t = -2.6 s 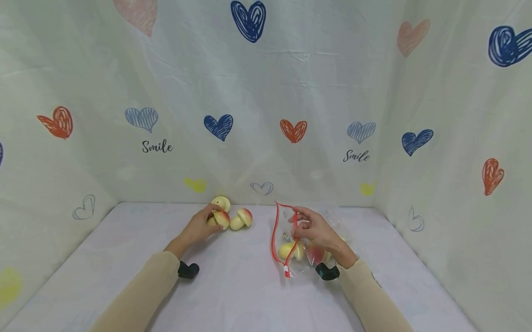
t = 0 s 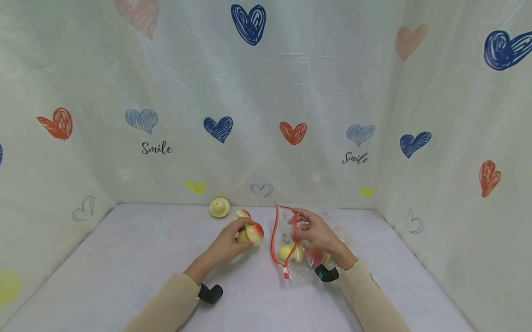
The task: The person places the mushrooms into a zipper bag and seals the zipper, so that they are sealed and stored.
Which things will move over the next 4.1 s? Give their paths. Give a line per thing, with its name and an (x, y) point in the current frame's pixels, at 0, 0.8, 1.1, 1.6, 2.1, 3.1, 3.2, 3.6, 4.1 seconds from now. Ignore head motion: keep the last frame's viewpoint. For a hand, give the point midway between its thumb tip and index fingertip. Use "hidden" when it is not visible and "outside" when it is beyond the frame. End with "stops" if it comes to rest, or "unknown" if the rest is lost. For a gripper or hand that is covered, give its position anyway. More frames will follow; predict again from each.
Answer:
yellow toy mushroom with red cap: (252, 234) (263, 237) (266, 237) (271, 235) (273, 235) (278, 237) stops
left hand: (251, 236) (263, 240) (266, 239) (271, 237) stops

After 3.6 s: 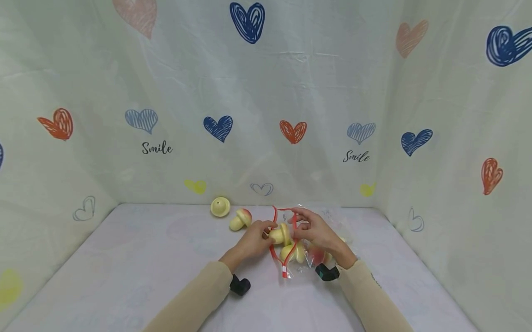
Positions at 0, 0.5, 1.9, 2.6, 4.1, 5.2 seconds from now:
left hand: (273, 236) (275, 238) (272, 238) (256, 233) (238, 215) (244, 220)

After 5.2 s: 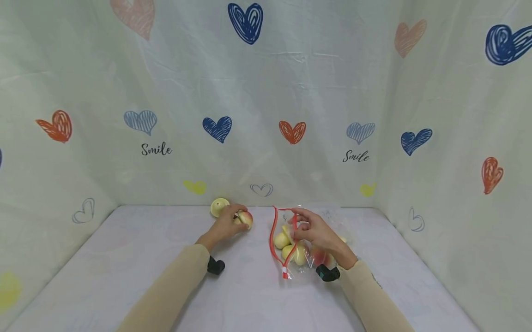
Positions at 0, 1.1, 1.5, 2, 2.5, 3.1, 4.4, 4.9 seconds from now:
yellow toy mushroom with red cap: (244, 220) (246, 223) (249, 225) (256, 230) (261, 237) (266, 242) (273, 240) (275, 239)
left hand: (244, 221) (245, 223) (247, 226) (255, 232) (261, 239) (267, 243) (275, 238) (272, 237)

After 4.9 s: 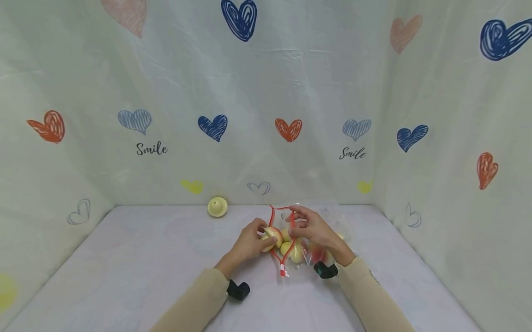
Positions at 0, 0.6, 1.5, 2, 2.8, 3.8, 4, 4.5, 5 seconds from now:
yellow toy mushroom with red cap: (272, 238) (272, 238) (274, 238) (276, 239) (278, 237) (282, 236) stops

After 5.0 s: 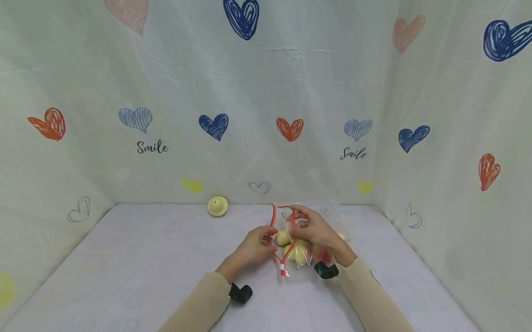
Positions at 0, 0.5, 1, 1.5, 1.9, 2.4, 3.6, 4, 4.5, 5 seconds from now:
left hand: (275, 243) (270, 242) (265, 239) (263, 234) (258, 228) (240, 219) (221, 206) (218, 206) (214, 208) (211, 208)

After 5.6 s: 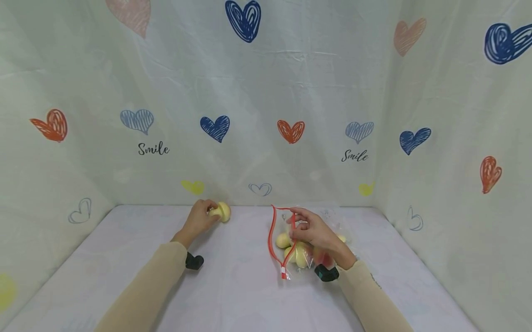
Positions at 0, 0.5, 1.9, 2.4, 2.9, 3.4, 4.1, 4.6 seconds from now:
yellow toy mushroom with red cap: (221, 212) (221, 214) (224, 218) (228, 222) (239, 226) (254, 234) (266, 242) (269, 241)
left hand: (213, 214) (213, 212) (218, 218) (222, 223) (232, 228) (249, 234) (263, 242) (266, 242)

